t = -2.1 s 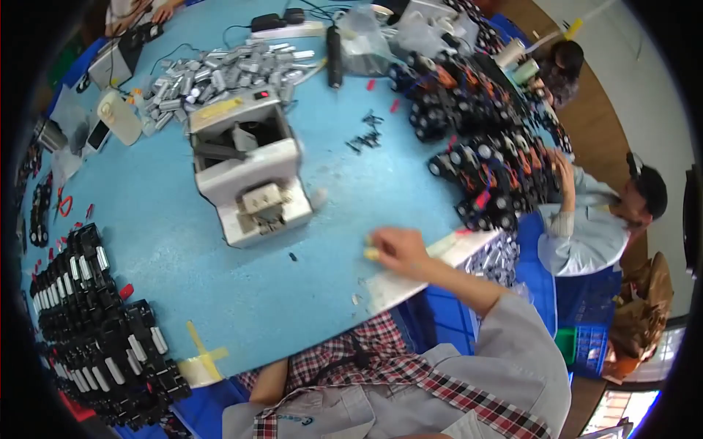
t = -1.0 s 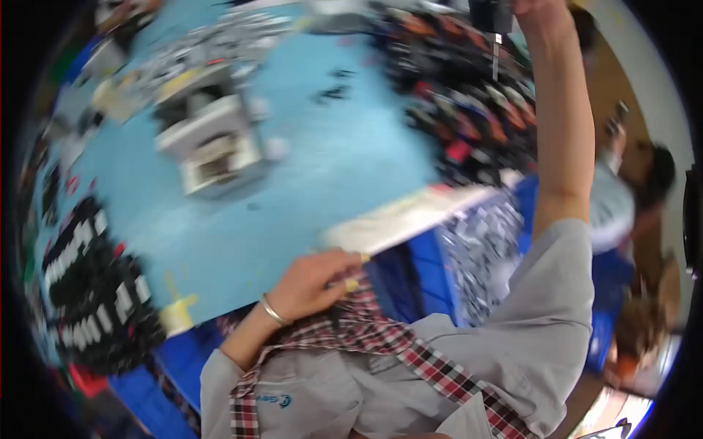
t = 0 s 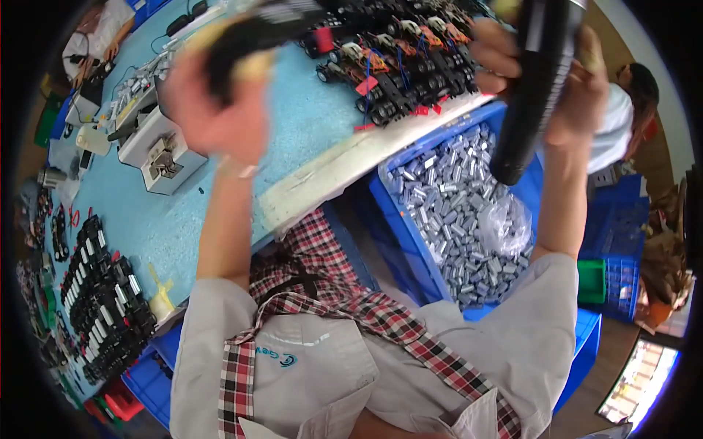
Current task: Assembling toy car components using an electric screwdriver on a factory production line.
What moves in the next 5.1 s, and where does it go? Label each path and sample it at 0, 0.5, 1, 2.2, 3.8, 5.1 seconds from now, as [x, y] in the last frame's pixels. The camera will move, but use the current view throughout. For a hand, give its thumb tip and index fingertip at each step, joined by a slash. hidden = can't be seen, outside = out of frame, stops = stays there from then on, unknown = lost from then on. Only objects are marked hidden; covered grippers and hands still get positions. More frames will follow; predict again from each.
black electric screwdriver: [538, 82] [161, 92] [109, 107] [135, 261] [130, 269] [266, 113]
black toy car chassis: [269, 33] [221, 287] [253, 287] [253, 290] [257, 287] [113, 222]
left hand: [254, 57]/[196, 48] [167, 271]/[157, 256] [240, 265]/[229, 240] [242, 263]/[223, 239] [247, 263]/[225, 238] [298, 175]/[318, 145]

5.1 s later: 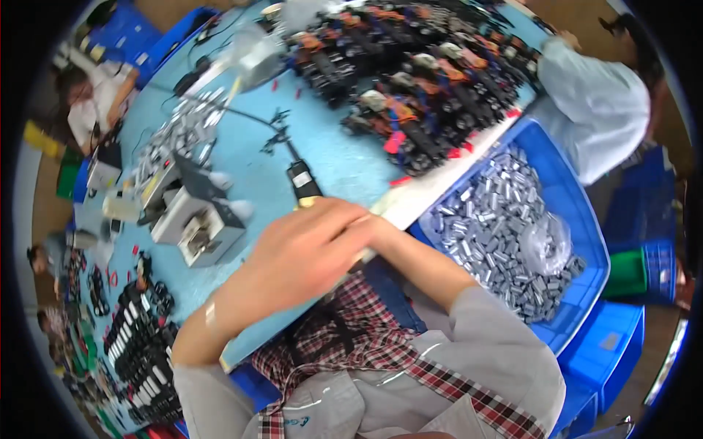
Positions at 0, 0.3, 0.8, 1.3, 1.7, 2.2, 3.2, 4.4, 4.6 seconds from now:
black electric screwdriver: [304, 189] [323, 221] [324, 214] [324, 202] [246, 185] [154, 210] [219, 317] [209, 311] [213, 318]
black toy car chassis: [412, 126] [431, 128] [352, 88] [292, 28] [263, 368] [311, 348] [319, 352] stops
left hand: [350, 257]/[367, 229] [428, 182]/[452, 176] [314, 66]/[291, 54] [212, 57]/[216, 52] [237, 344]/[204, 323] [301, 324]/[274, 299] stops
right hand: [320, 211]/[305, 209] [315, 206]/[310, 219] [303, 194]/[298, 209] [304, 182]/[296, 198] [220, 162]/[211, 171] [141, 219]/[149, 215] [220, 337]/[216, 311] [210, 322]/[202, 305] [218, 341]/[210, 316]

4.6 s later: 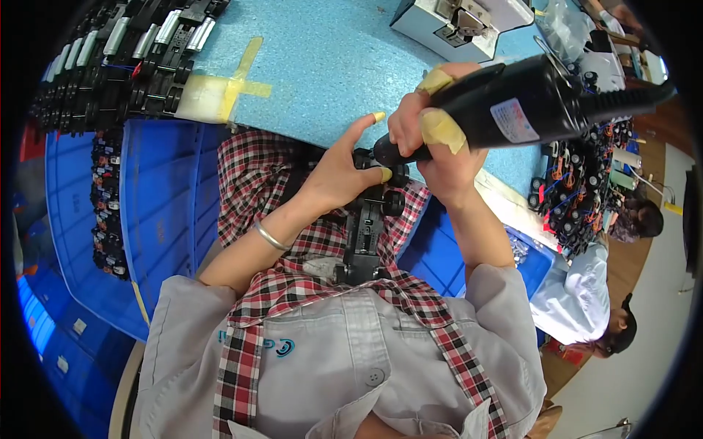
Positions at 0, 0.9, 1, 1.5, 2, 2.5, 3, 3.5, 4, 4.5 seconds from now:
black electric screwdriver: [489, 110] [546, 144] [504, 145] [494, 115] [491, 112] [589, 132] outside [544, 46] [495, 111] [499, 115]
black toy car chassis: [368, 216] outside outside outside stops
black toy car chassis: hidden hidden [545, 171] [545, 171] [556, 168] [384, 174] [355, 188] [367, 204] [366, 212] [369, 205]
left hand: [386, 173]/[376, 119] outside outside [521, 210]/[541, 219] [543, 204]/[551, 206] [373, 117]/[391, 32] [366, 149]/[361, 115] [378, 167]/[363, 106] stops
right hand: [423, 114]/[430, 74] [574, 139]/[559, 120] [528, 134]/[511, 119] [495, 118]/[478, 110] [491, 111]/[473, 105] [616, 133]/[604, 102] outside [533, 17]/[515, 5] [441, 117]/[451, 72] [442, 120]/[445, 85]

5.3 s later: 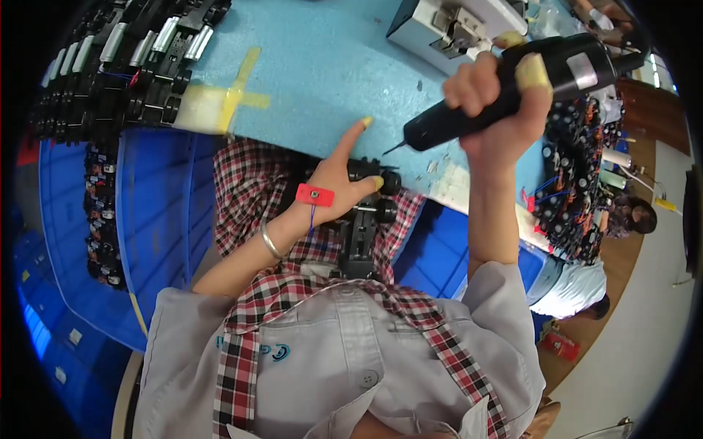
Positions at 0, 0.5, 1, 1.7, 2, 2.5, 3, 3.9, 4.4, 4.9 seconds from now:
black electric screwdriver: [505, 90] [470, 115] [488, 140] [480, 136] [494, 124] [481, 110] [495, 108] [540, 10] [501, 116] [470, 122]
black toy car chassis: [362, 219] [360, 216] [358, 213] outside outside stops
black toy car chassis: hidden hidden hidden hidden [584, 231] [573, 223] [617, 195] [340, 194] [352, 224] [354, 223]
right hand: [515, 72]/[498, 55] [407, 123]/[413, 87] [429, 158]/[438, 99] [494, 120]/[481, 115] [485, 134]/[474, 121] [477, 111]/[460, 103] [483, 120]/[470, 112] outside [488, 111]/[467, 66] [399, 132]/[416, 93]

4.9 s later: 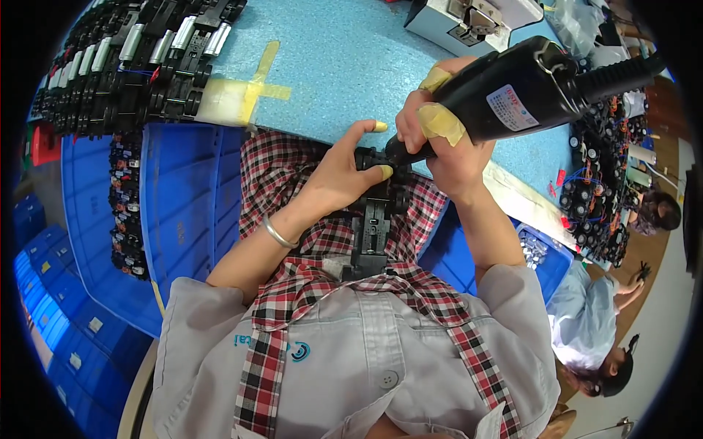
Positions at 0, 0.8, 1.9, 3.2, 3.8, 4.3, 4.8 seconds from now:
black electric screwdriver: [489, 101] [485, 111] [562, 1] [436, 102] [425, 96] [506, 115] [474, 119]
black toy car chassis: [376, 212] [373, 212] [374, 209] [382, 186] [382, 178] [267, 28] [264, 29]
left hand: [388, 169]/[381, 127] [387, 170]/[381, 129] [381, 170]/[378, 133] [397, 161]/[387, 123] [398, 156]/[393, 121] [267, 86]/[272, 60] [225, 115]/[250, 90]
right hand: [416, 112]/[432, 73] [413, 122]/[419, 82] outside [412, 110]/[411, 66] [428, 97]/[416, 55] [532, 103]/[510, 85] [480, 96]/[459, 89]

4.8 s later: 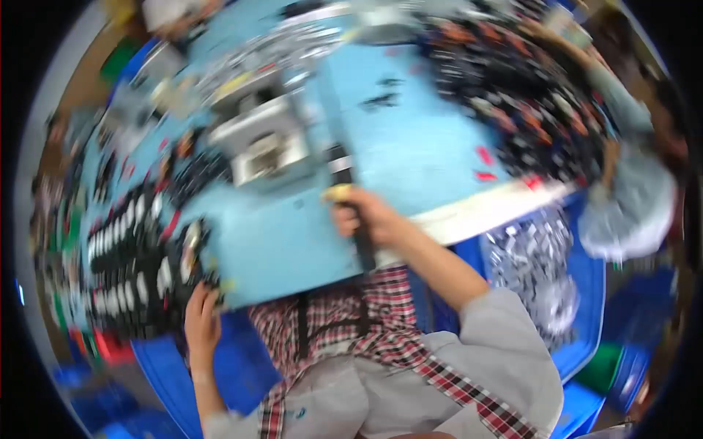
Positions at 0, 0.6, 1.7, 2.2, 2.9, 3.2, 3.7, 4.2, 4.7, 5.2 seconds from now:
black electric screwdriver: [351, 209] [330, 186] [304, 92] [235, 112] [263, 256] [273, 254] [240, 113] [252, 244] [257, 262] [283, 256]
black toy car chassis: [198, 258] [198, 273] stops
black toy car chassis: hidden [519, 137] [272, 315] [333, 319] [338, 324] [332, 320] [336, 319] [335, 318] [338, 318] [315, 319]
left hand: [213, 311]/[214, 294] [531, 177]/[537, 174] [244, 293]/[216, 273] [322, 295]/[302, 261] [327, 294]/[303, 260] [322, 291]/[296, 258] [325, 296]/[307, 261] [322, 290]/[304, 258] [328, 289]/[303, 256] [303, 295]/[282, 260]
right hand: [337, 192]/[324, 199] [324, 219]/[318, 210] [289, 70]/[271, 71] [217, 109]/[221, 102] [252, 286]/[253, 253] [258, 280]/[264, 247] [218, 102]/[223, 104] [244, 258]/[238, 232] [245, 287]/[248, 252] [289, 236]/[228, 179]

